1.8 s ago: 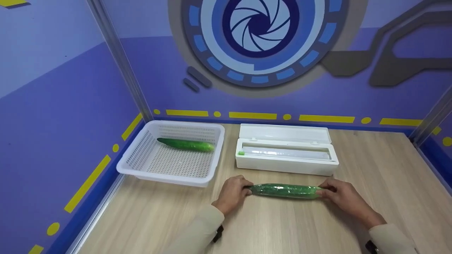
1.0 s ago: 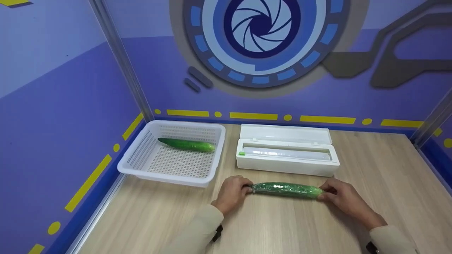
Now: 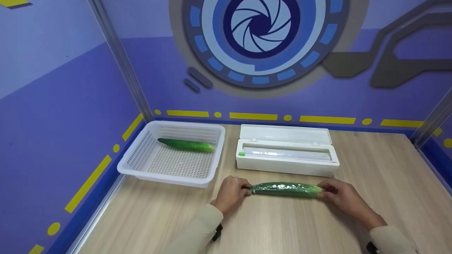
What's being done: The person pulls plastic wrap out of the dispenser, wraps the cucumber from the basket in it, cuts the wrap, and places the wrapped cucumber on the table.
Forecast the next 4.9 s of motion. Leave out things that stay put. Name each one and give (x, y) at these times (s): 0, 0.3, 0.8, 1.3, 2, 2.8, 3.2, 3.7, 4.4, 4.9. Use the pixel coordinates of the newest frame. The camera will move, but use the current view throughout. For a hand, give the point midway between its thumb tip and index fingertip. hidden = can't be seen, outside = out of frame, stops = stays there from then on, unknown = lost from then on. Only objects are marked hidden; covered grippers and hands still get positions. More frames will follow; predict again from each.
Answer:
green cucumber in plastic wrap: (287, 189) (286, 189) (289, 190) (291, 191) (302, 191) (318, 191) (323, 190) (333, 189) (345, 187) (354, 187)
left hand: (254, 192) (255, 191) (257, 192) (259, 190) (271, 192) (284, 194) (289, 193) (296, 191) (307, 189) (315, 189)
right hand: (319, 193) (319, 194) (322, 195) (325, 195) (337, 194) (353, 193) (360, 193) (370, 191) (385, 188) (396, 190)

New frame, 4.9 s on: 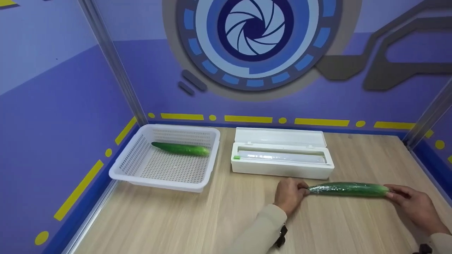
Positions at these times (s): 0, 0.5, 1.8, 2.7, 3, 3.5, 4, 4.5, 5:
green cucumber in plastic wrap: (349, 189) (355, 188) (362, 188) stops
left hand: (310, 192) (314, 191) (321, 190) (323, 190) (317, 190) (288, 182) (269, 168) (260, 162) (254, 155)
right hand: (390, 192) (398, 193) (407, 194) (411, 195) (411, 191) (383, 175) (361, 168) (351, 166) (337, 165)

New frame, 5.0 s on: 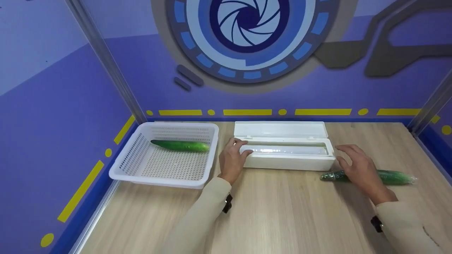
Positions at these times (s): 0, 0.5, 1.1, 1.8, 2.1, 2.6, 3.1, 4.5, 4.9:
clear plastic wrap sheet: hidden hidden (281, 150) (282, 144) (283, 145) (284, 147) (285, 143) (289, 131) (291, 129)
left hand: (253, 150) (249, 152) (247, 152) (247, 144) (249, 142) (252, 146) (250, 142) (253, 125) (255, 122)
right hand: (338, 156) (324, 154) (320, 153) (320, 146) (320, 150) (323, 146) (327, 142) (343, 122) (350, 118)

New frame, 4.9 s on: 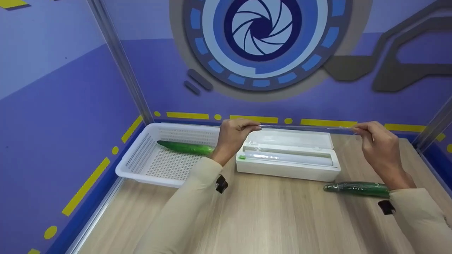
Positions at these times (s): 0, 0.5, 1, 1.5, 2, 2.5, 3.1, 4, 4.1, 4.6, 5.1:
clear plastic wrap sheet: (298, 138) (300, 135) (302, 134) (304, 149) (297, 178) (292, 192) (291, 198) (289, 203) stops
left hand: (263, 129) (262, 126) (261, 123) (261, 143) (258, 185) (257, 211) (256, 217) stops
right hand: (357, 131) (364, 127) (367, 127) (366, 149) (353, 189) (337, 213) (332, 221) (326, 226) stops

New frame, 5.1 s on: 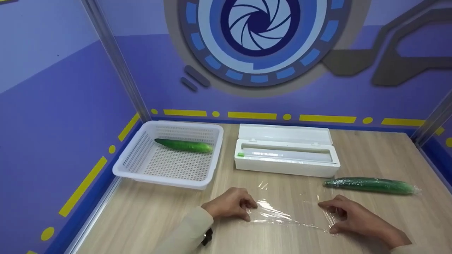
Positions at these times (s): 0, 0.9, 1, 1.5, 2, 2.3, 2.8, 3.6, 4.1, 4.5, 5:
green cucumber: (184, 145) (184, 145) (184, 145) (184, 145) (184, 145) (184, 145) (183, 145) (183, 145) (181, 152) (179, 157) (178, 149)
left hand: (255, 216) (252, 192) (250, 185) (219, 151) (201, 142) (197, 144) (197, 147) (199, 151) (195, 156) (192, 162) (195, 150)

